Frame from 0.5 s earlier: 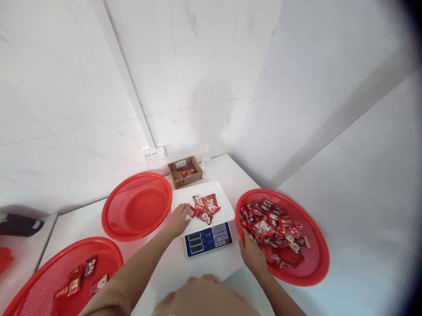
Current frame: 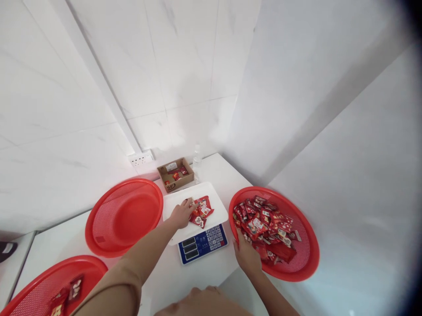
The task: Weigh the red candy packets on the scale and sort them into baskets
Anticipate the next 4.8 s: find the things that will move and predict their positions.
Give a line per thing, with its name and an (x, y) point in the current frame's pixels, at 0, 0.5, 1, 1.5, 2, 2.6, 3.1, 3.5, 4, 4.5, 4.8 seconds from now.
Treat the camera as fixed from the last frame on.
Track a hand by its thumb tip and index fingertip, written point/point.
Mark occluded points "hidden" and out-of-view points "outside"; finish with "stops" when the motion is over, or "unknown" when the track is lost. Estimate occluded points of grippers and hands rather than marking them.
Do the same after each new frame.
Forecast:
bunch of small red and cream candies: (192, 206) (187, 209) (155, 198) (140, 222) stops
bunch of red candy packets: (202, 211) (202, 211) (202, 211) (202, 211) (204, 207) (145, 209) (126, 210) stops
dark red candy packet: hidden hidden hidden hidden hidden hidden hidden hidden (222, 214) (202, 220) (205, 204)
red and white candy packet: hidden hidden hidden hidden hidden hidden hidden hidden (221, 219) (185, 235) (186, 241)
left hand: (187, 216)/(197, 204) (186, 213)/(191, 208) (156, 204)/(157, 201) (189, 227)/(197, 217) (204, 211)/(210, 206) (150, 215)/(146, 204) (151, 249)/(152, 236) (160, 249)/(163, 240) (194, 234)/(197, 228) (177, 222)/(185, 222) (181, 225)/(189, 229)
right hand: (236, 240)/(237, 228) (236, 240)/(237, 227) (236, 241)/(238, 228) (236, 241)/(238, 228) (235, 241)/(237, 228) (234, 239)/(237, 228) (240, 232)/(242, 222) (249, 233)/(248, 229) (222, 214)/(224, 210) (201, 210)/(200, 208) (194, 218)/(194, 211)

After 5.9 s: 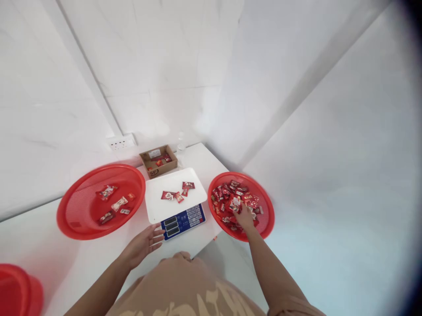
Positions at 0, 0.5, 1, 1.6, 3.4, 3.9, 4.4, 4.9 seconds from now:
red plastic basket: (12, 291) (12, 291) (12, 291) (12, 291) (12, 291) (15, 268) (17, 250) (19, 236)
red plastic basket: (102, 201) (102, 201) (102, 201) (102, 201) (100, 216) outside stops
large red snack packet: (235, 204) (230, 206) (197, 188) (172, 186) stops
left hand: (156, 224)/(161, 224) (162, 225)/(165, 227) (160, 228)/(164, 229) (155, 229)/(160, 230) (110, 233)/(109, 228) unknown
right hand: (234, 211)/(239, 203) (229, 205)/(235, 203) (201, 183)/(204, 183) (209, 207)/(212, 196) stops

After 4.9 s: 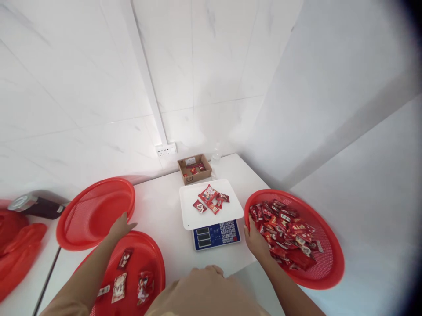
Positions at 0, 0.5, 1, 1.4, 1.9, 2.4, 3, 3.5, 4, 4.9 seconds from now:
red plastic basket: (96, 213) (132, 204) (147, 201) stops
dark red candy packet: (224, 197) (224, 197) (224, 197) (224, 197) (224, 197) (224, 198) (214, 205) (177, 211) (154, 206) (154, 206)
red and white candy packet: (200, 206) (200, 206) (200, 206) (198, 205) (191, 216) (167, 208) (173, 208) stops
small red candy packet: (215, 208) (215, 208) (215, 208) (215, 208) (215, 208) (214, 206) (212, 205) (191, 212) stops
large red snack packet: (208, 194) (208, 194) (208, 194) (208, 194) (208, 194) (208, 194) (208, 194) (208, 194) (203, 196) (152, 197)
left hand: (134, 221)/(126, 214) (147, 227)/(149, 220) (165, 223)/(164, 222) (184, 227)/(183, 218) (188, 214)/(192, 216) (165, 206)/(171, 206) (190, 213)/(191, 214) (177, 207)/(177, 206) (170, 209)/(172, 207) (168, 216)/(163, 215)
right hand: (246, 226)/(250, 216) (246, 226)/(250, 216) (241, 223)/(244, 212) (204, 214)/(197, 207) (195, 220)/(187, 219) (213, 206)/(218, 192) (212, 209)/(210, 202) (198, 210)/(196, 199) (210, 199)/(205, 194) (194, 218)/(189, 216)

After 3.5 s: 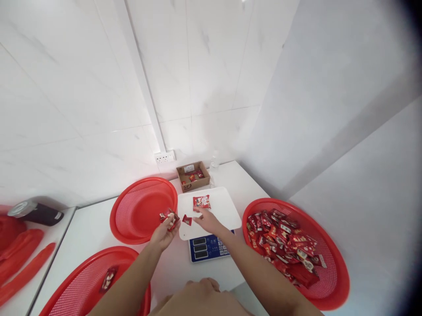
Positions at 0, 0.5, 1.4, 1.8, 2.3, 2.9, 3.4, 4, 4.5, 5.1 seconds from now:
red plastic basket: (144, 210) (144, 210) (144, 210) (144, 210) (144, 210) (144, 210) (144, 210) (144, 218) stops
dark red candy packet: (173, 219) (150, 214) stops
small red candy packet: (187, 219) (187, 219) (189, 222) (168, 245) (166, 249) (165, 254) (156, 216) (154, 222) (153, 227) (153, 227)
large red snack packet: (202, 202) (200, 204) (149, 205) stops
left hand: (173, 215)/(173, 214) (166, 217)/(168, 216) (163, 224)/(160, 223) (162, 232)/(158, 225) (169, 245)/(173, 234) (164, 260)/(166, 256) (161, 224)/(157, 219) (158, 228)/(157, 227) (169, 237)/(168, 230) (166, 239)/(166, 231)
right hand: (195, 219)/(193, 207) (207, 208)/(202, 202) (191, 227)/(186, 225) (184, 217)/(180, 208) (244, 242)/(241, 237) (265, 253)/(262, 245) unknown

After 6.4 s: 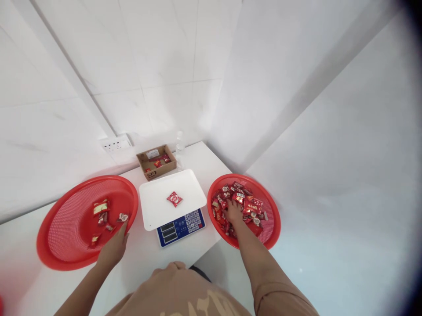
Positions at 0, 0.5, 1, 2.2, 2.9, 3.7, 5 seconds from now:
red dotted candy packet: hidden (235, 202) (183, 205) stops
small orange-red candy packet: hidden (246, 200) (197, 194) (183, 188) stops
handful of red candy packets: hidden hidden hidden hidden (220, 210) (236, 210) (166, 229)
left hand: (127, 231)/(126, 221) (127, 231)/(126, 222) (127, 232)/(126, 222) (127, 230)/(125, 222) (128, 230)/(126, 221) (127, 230)/(126, 222) (167, 216)/(173, 216)
right hand: (225, 209)/(227, 199) (241, 198)/(240, 193) (193, 196)/(193, 190) (223, 213)/(229, 207) (217, 216)/(223, 207) (235, 202)/(237, 197) (167, 227)/(168, 217)

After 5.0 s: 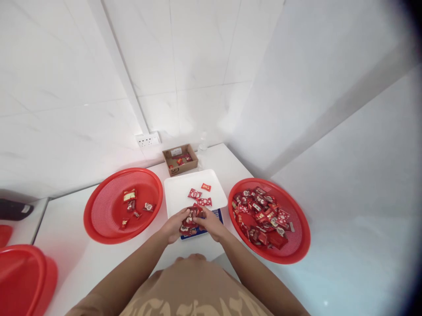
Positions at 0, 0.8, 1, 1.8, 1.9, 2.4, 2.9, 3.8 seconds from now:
handful of red candy packets: (191, 221) (178, 221) (180, 224) (174, 231) stops
dark red candy packet: (198, 212) (208, 206) (209, 192) stops
square red and white candy packet: hidden hidden hidden hidden hidden hidden (246, 200) (202, 180)
left hand: (192, 209)/(196, 210) (178, 211)/(180, 213) (179, 213)/(181, 216) (175, 221)/(179, 222) stops
right hand: (192, 219)/(192, 210) (207, 207)/(207, 199) (212, 199)/(213, 191) (248, 222)/(247, 216) (251, 219)/(251, 213) (258, 213)/(260, 213) (248, 202)/(247, 202) (254, 213)/(255, 212)

